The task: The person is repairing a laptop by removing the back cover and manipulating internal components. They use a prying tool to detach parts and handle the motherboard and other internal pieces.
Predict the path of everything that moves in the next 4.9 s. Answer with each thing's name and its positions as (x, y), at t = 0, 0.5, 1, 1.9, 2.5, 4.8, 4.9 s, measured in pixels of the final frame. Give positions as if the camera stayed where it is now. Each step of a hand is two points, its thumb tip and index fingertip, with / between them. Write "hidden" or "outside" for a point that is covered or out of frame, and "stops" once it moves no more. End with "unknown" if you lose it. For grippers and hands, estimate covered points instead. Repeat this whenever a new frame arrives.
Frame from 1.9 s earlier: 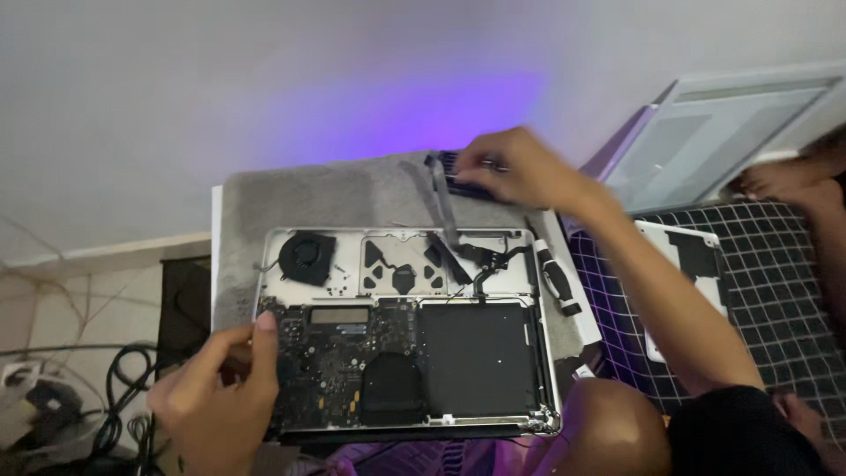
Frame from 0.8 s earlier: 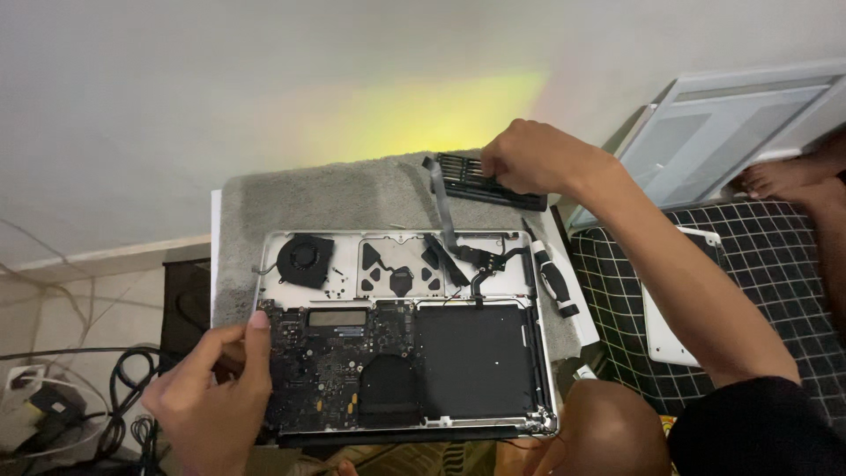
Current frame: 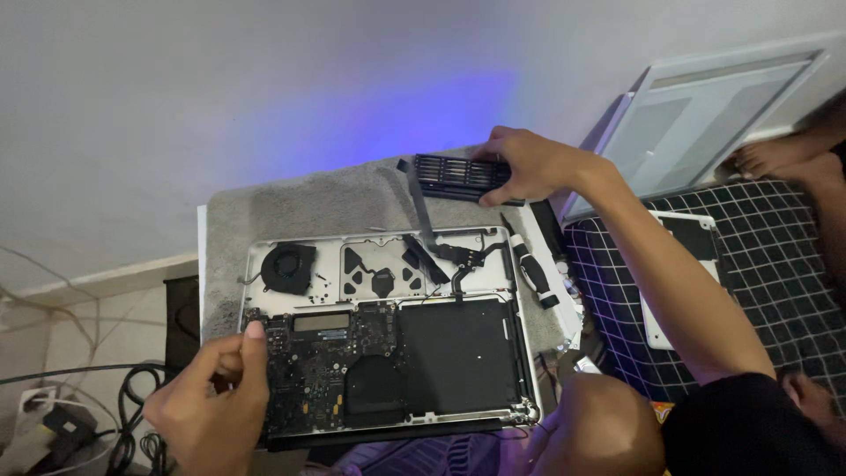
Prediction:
black screwdriver bit case: (469, 180) (576, 168) (574, 304) hidden hidden (587, 299) (587, 299)
left hand: (251, 324)/(253, 351) (231, 335)/(223, 356) (203, 324)/(209, 347) (218, 325)/(223, 349) (226, 336)/(230, 356) unknown
right hand: (483, 205)/(470, 159) (580, 212)/(578, 160) (561, 326)/(573, 302) (632, 295)/(640, 284) (384, 200)/(358, 215) (472, 189)/(481, 200) (527, 186)/(529, 180)

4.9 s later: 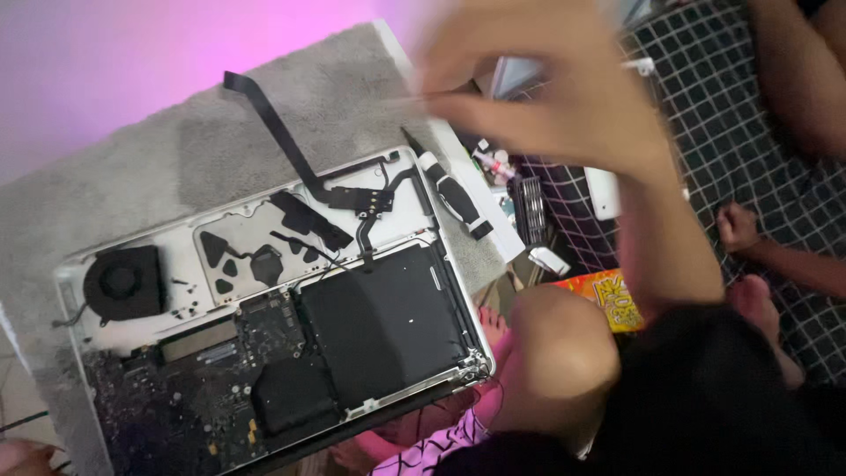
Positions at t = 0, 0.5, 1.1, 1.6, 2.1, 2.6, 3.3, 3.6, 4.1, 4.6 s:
opened silver laptop: (275, 315) (275, 315) (275, 315) (275, 315) (287, 343) (297, 336) (294, 333) (347, 330) (336, 354) (340, 354)
right hand: (417, 107)/(417, 97) (543, 232)/(545, 227) (544, 207)/(544, 203) (445, 206)/(431, 188) (325, 194)/(328, 179) (353, 168)/(354, 170) (360, 177)/(365, 177) (474, 244)/(470, 241) (469, 254)/(464, 247) (478, 276)/(473, 267)

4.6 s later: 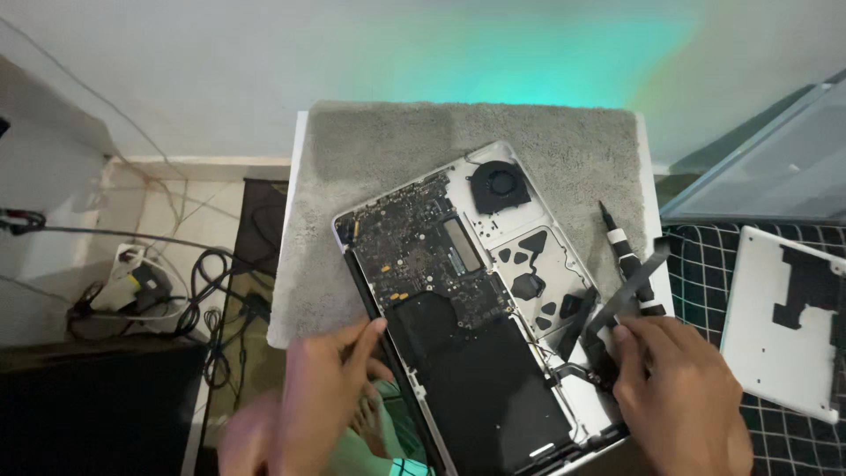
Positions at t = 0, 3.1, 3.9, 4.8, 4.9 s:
opened silver laptop: (486, 324) (494, 302) stops
black and white prying tool: (628, 264) (576, 311) (561, 302) (584, 313) (582, 315)
left hand: (383, 328)/(389, 329) (501, 315)/(478, 263) (504, 311)/(481, 265) (499, 320)/(479, 267) (498, 320)/(479, 268)
right hand: (628, 333)/(625, 323) (592, 330)/(588, 309) (571, 317)/(568, 294) (583, 324)/(583, 306) (579, 330)/(588, 307)

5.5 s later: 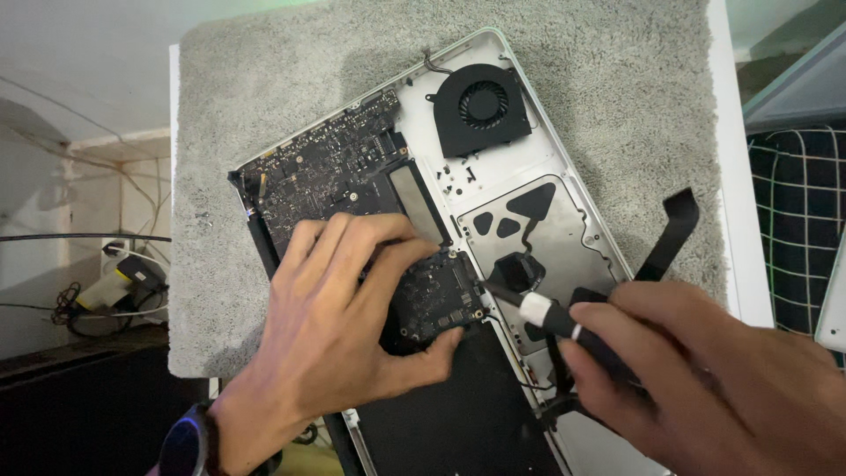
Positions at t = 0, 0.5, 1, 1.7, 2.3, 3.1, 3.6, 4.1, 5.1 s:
black and white prying tool: (579, 337) (575, 341) (573, 356) (589, 332) (595, 324) (602, 324) (607, 336) (587, 349) (584, 336)
right hand: (574, 361)/(588, 312) (563, 363)/(585, 331) (566, 380)/(585, 344) (582, 347)/(594, 314) (605, 322)/(592, 300) (606, 341)/(581, 307) (611, 359)/(590, 308) (591, 384)/(568, 321) (571, 347)/(560, 306)

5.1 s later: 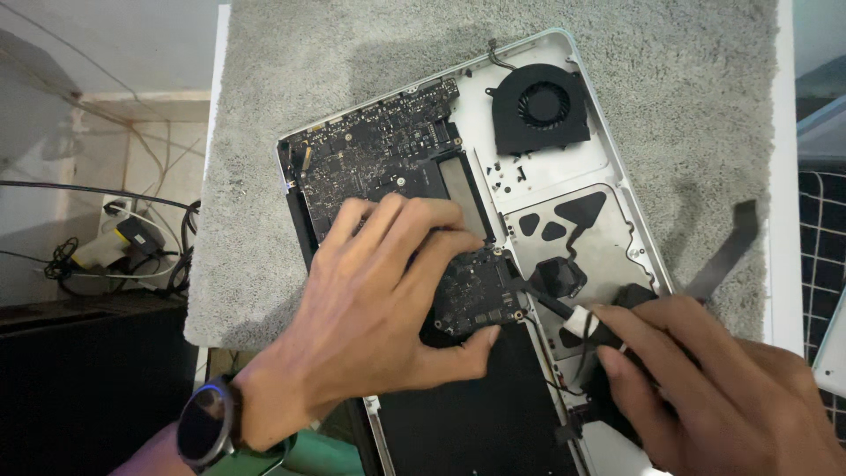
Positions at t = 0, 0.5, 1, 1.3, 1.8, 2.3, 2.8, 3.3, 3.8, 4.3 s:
black and white prying tool: (621, 346) (632, 348) (638, 346) (638, 341) (630, 350) (626, 346) (615, 345) (604, 326) (621, 319) (667, 308)
left hand: (502, 333)/(468, 240) (497, 327)/(468, 244) (495, 330)/(471, 245) (495, 333)/(472, 247) (500, 335)/(476, 248) (499, 330)/(470, 247) (496, 329)/(466, 252) (495, 330)/(465, 252) (492, 335)/(474, 245) (442, 335)/(451, 243)
right hand: (607, 356)/(598, 314) (615, 359)/(602, 316) (623, 349)/(596, 308) (628, 341)/(594, 304) (614, 344)/(595, 310) (624, 339)/(597, 296) (605, 343)/(594, 308) (596, 344)/(588, 307) (603, 314)/(605, 282) (647, 320)/(641, 267)

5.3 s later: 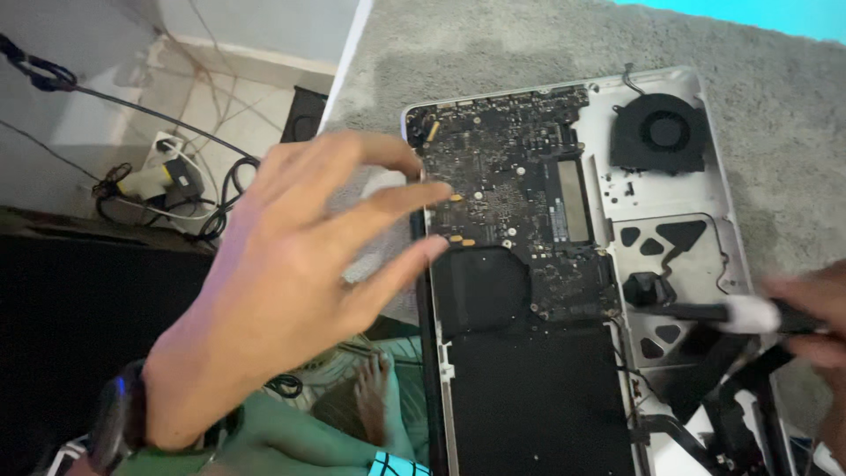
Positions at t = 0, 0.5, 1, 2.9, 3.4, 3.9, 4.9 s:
opened silver laptop: (592, 304) (592, 304) (592, 304) (571, 296) (583, 297) (573, 284) (581, 242)
black and white prying tool: (787, 319) (808, 279) (817, 334) hidden hidden outside outside
left hand: (443, 248)/(438, 196) (368, 244)/(373, 184) (387, 141)/(399, 93) (401, 254)/(434, 98) (415, 254)/(463, 49) (306, 261)/(318, 177) (375, 336)/(354, 209)
right hand: (604, 360)/(584, 332) (390, 358)/(372, 347) (809, 343)/(790, 281) unknown

